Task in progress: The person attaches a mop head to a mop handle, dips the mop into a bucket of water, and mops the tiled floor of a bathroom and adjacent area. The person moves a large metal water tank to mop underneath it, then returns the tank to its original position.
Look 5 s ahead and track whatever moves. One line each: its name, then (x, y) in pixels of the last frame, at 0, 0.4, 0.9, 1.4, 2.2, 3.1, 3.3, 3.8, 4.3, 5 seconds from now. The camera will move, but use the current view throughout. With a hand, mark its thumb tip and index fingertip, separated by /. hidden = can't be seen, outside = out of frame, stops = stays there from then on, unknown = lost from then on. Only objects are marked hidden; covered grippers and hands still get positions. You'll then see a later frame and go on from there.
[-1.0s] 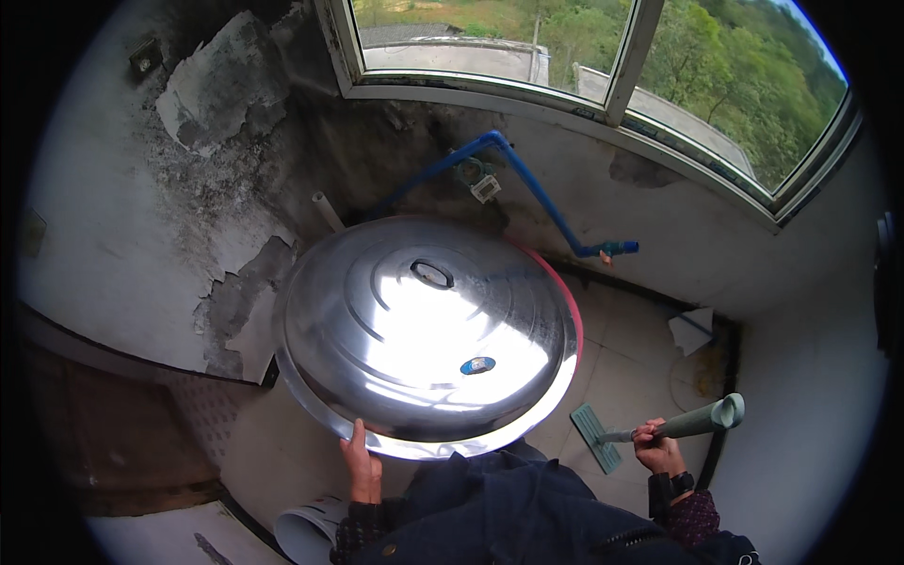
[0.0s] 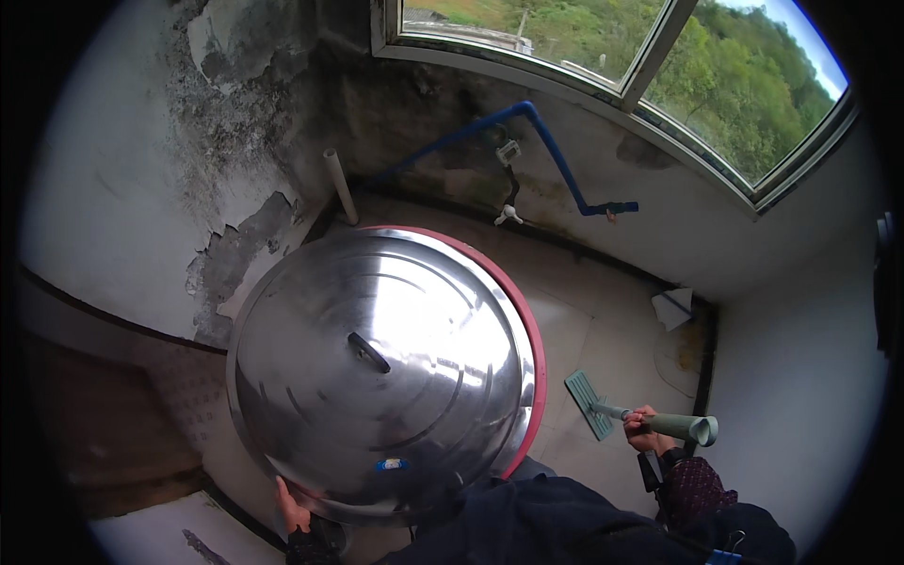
large red tub with steel lid: (384, 370) (386, 395) (385, 397) (381, 421) stops
green flat mop: (631, 417) (603, 351) (531, 278) (535, 241) (500, 158) (398, 67) (394, 58) (354, 94) (354, 85) (338, 165)
bent blue pipe with valve: (527, 109) (527, 109) (527, 109) (527, 109) (527, 109) (527, 109) (527, 109) (527, 109) (509, 89) (278, 99)
left hand: (276, 476)/(288, 468) (285, 500)/(292, 493) (306, 506)/(290, 505) (524, 312)/(512, 299) (512, 173)/(506, 176) (411, 63)/(403, 68) (384, 45)/(377, 47) (324, 80)/(321, 87) (327, 75)/(323, 87) (315, 160)/(308, 176)
right hand: (633, 409)/(637, 414) (608, 341)/(608, 346) (534, 279)/(530, 286) (577, 241)/(566, 250) (591, 110)/(567, 128) (473, 83)/(459, 90) (456, 141)/(451, 148) (555, 153)/(557, 138) (528, 105)/(535, 101) (329, 81)/(323, 76)

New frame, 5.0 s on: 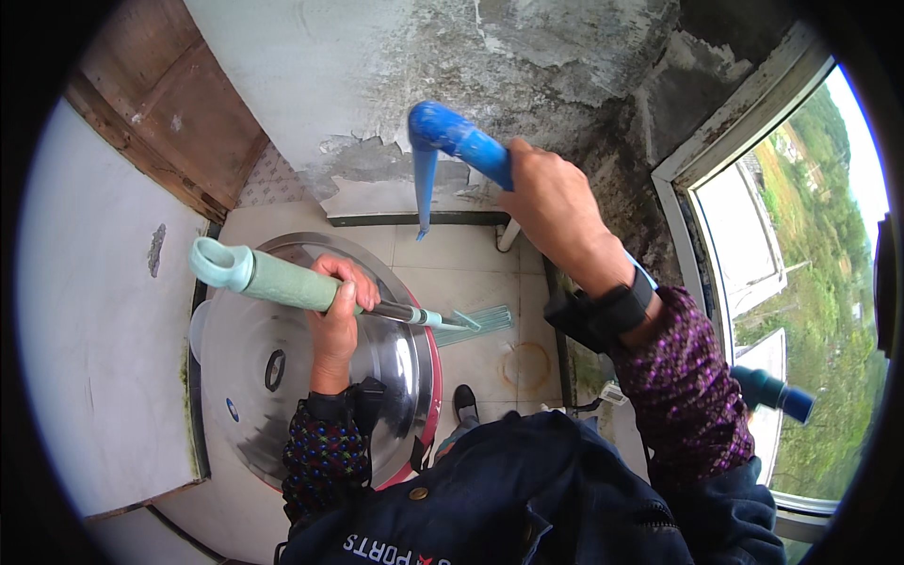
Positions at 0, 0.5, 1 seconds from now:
green flat mop: (374, 305) (369, 326) (369, 281)
bent blue pipe with valve: (459, 138) (349, 130) (444, 161)
left hand: (355, 281)/(346, 279) (349, 320)/(341, 318) (305, 288)/(311, 292)
right hand: (518, 185)/(521, 171) (361, 126)/(354, 124) (455, 159)/(444, 152)

